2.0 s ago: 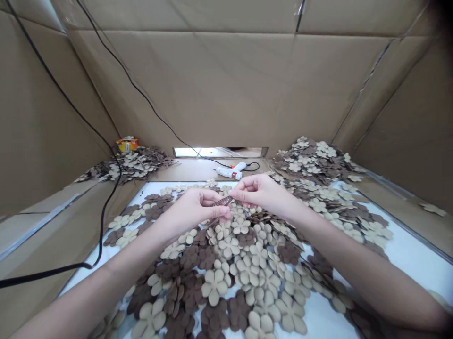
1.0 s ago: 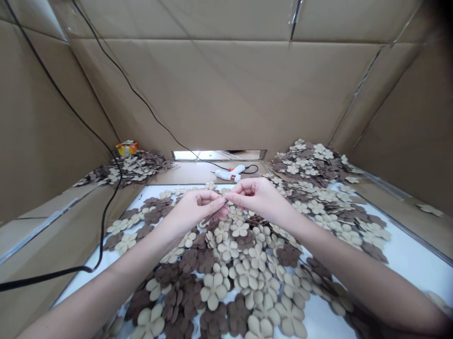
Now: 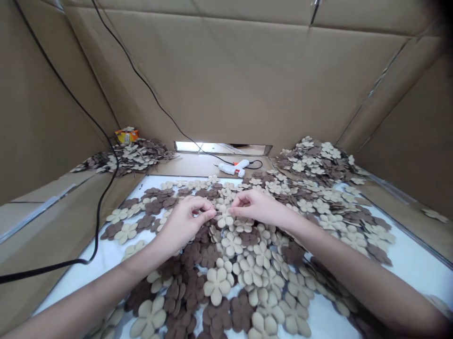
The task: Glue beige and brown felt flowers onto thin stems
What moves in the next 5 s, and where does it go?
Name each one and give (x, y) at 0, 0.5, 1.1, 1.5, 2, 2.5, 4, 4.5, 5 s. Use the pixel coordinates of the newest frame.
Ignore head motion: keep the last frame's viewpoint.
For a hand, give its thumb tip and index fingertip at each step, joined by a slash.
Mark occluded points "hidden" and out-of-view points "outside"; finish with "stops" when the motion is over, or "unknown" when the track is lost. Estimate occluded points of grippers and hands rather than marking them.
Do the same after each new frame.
thin brown stem: (200, 213) hidden hidden hidden hidden (200, 213) (199, 213) (209, 209) (211, 208)
beige felt flower: (225, 217) (224, 199) (224, 200) (223, 200) (221, 202) (220, 201) (222, 200) (224, 196) (225, 196)
left hand: (216, 210)/(213, 220) (216, 203)/(211, 211) (218, 205)/(213, 214) (218, 205)/(214, 214) (219, 205)/(215, 214) (218, 206)/(215, 215) (215, 204)/(211, 218) (207, 191)/(206, 202) (211, 199)/(207, 207)
right hand: (228, 213)/(232, 215) (227, 195)/(236, 199) (227, 200)/(236, 201) (224, 201)/(235, 201) (222, 198)/(229, 197) (223, 210)/(225, 193) (225, 208)/(226, 192) (226, 204)/(228, 189) (227, 203)/(229, 189)

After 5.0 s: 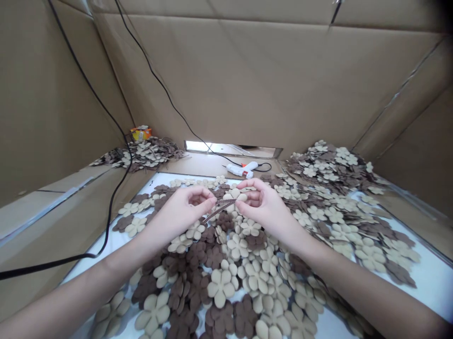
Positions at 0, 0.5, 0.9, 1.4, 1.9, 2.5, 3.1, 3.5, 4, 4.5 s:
thin brown stem: (219, 208) (211, 206) (210, 210) (207, 209) (207, 210) (209, 210) (209, 209) (209, 210) (211, 213) (211, 214)
beige felt flower: (234, 197) (232, 200) (229, 203) (227, 201) (227, 201) (227, 200) (227, 201) (227, 202) stops
left hand: (219, 200)/(215, 207) (223, 202)/(224, 201) (228, 207)/(227, 207) (226, 204)/(223, 200) (227, 205)/(223, 200) (229, 207)/(225, 207) (229, 208)/(226, 207) (227, 210)/(224, 207) (225, 212)/(227, 207) (225, 213)/(227, 211)
right hand: (235, 205)/(238, 190) (234, 208)/(235, 192) (230, 213)/(231, 196) (229, 206)/(231, 192) (229, 206)/(231, 193) (232, 205)/(230, 197) (232, 206)/(231, 198) (233, 206)/(232, 199) (237, 209)/(233, 199) (237, 208)/(235, 199)

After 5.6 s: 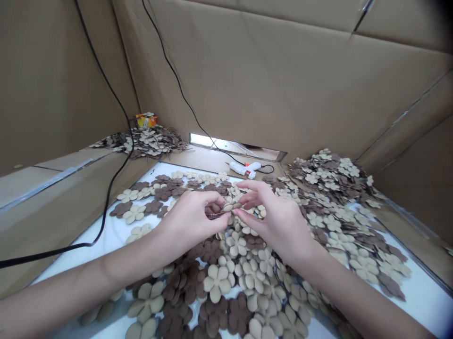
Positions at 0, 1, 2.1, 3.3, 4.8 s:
left hand: (228, 215)/(227, 216) (228, 217)/(227, 217) (230, 211)/(223, 213) (238, 206)/(229, 211) (234, 203)/(227, 211)
right hand: (240, 211)/(238, 189) (237, 213)/(237, 190) (304, 157)/(282, 158) (237, 206)/(237, 208) (237, 205)/(237, 204)

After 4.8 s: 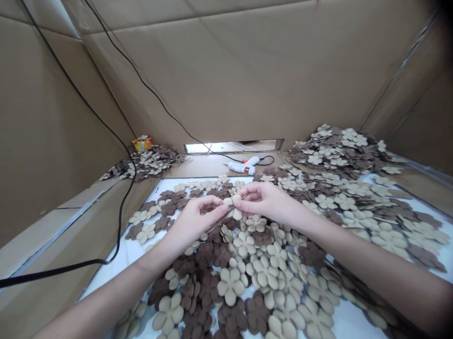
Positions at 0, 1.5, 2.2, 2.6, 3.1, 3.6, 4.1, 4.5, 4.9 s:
thin brown stem: (219, 221) (214, 215) (212, 214) (211, 214) (212, 213) hidden hidden hidden hidden
right hand: (234, 207)/(235, 205) (230, 211)/(230, 211) (232, 204)/(228, 198) (235, 199)/(230, 186) (250, 201)/(243, 222) (245, 197)/(239, 182) (267, 198)/(250, 211) (269, 173)/(274, 123) (278, 202)/(279, 193)

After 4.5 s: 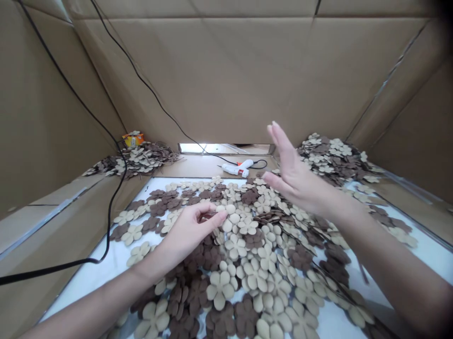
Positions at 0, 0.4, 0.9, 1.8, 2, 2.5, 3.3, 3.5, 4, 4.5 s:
beige felt flower: (227, 217) (225, 214) (225, 213) (225, 212) (224, 213) (223, 212) (217, 212) (217, 213) (218, 212) (216, 209)
left hand: (228, 213)/(224, 222) (227, 211)/(222, 220) (226, 209)/(222, 220) (224, 208)/(220, 220) (224, 208)/(220, 221) (223, 207)/(219, 219) (217, 210)/(213, 219) (217, 211)/(213, 220) (216, 212)/(214, 218) (219, 209)/(216, 217)
right hand: (264, 176)/(270, 128) (271, 205)/(272, 197) (275, 225)/(270, 233) (291, 193)/(274, 178) (290, 169)/(305, 112) (256, 215)/(259, 216) (223, 212)/(222, 213) (222, 211)/(223, 214) (227, 203)/(231, 211) (241, 210)/(244, 214)

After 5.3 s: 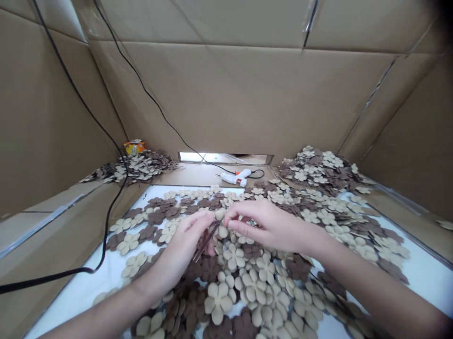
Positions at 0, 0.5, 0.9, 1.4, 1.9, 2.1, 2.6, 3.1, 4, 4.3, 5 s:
thin brown stem: (207, 240) (233, 242) (237, 222) (222, 214) (229, 219) (231, 218) (228, 217) (226, 215) (219, 217) (220, 218) (222, 220)
beige felt flower: (220, 222) (223, 223) (219, 210) (221, 208) (218, 210) (218, 210) (219, 215) (217, 217) (208, 209) (215, 214) (222, 216)
left hand: (216, 213)/(221, 228) (227, 223)/(224, 232) (223, 214)/(214, 226) (217, 206)/(215, 222) (215, 209)/(216, 222) (214, 210)/(219, 222) (216, 209)/(221, 221) (222, 211)/(216, 226) (213, 205)/(209, 217) (219, 209)/(216, 221) (220, 211)/(218, 223)
right hand: (232, 226)/(225, 230) (234, 213)/(227, 219) (240, 190)/(227, 196) (223, 221)/(224, 194) (223, 225)/(223, 195) (225, 223)/(223, 195) (227, 224)/(224, 194) (228, 221)/(225, 191) (281, 167)/(286, 173) (229, 216)/(228, 193) (220, 223)/(221, 199)

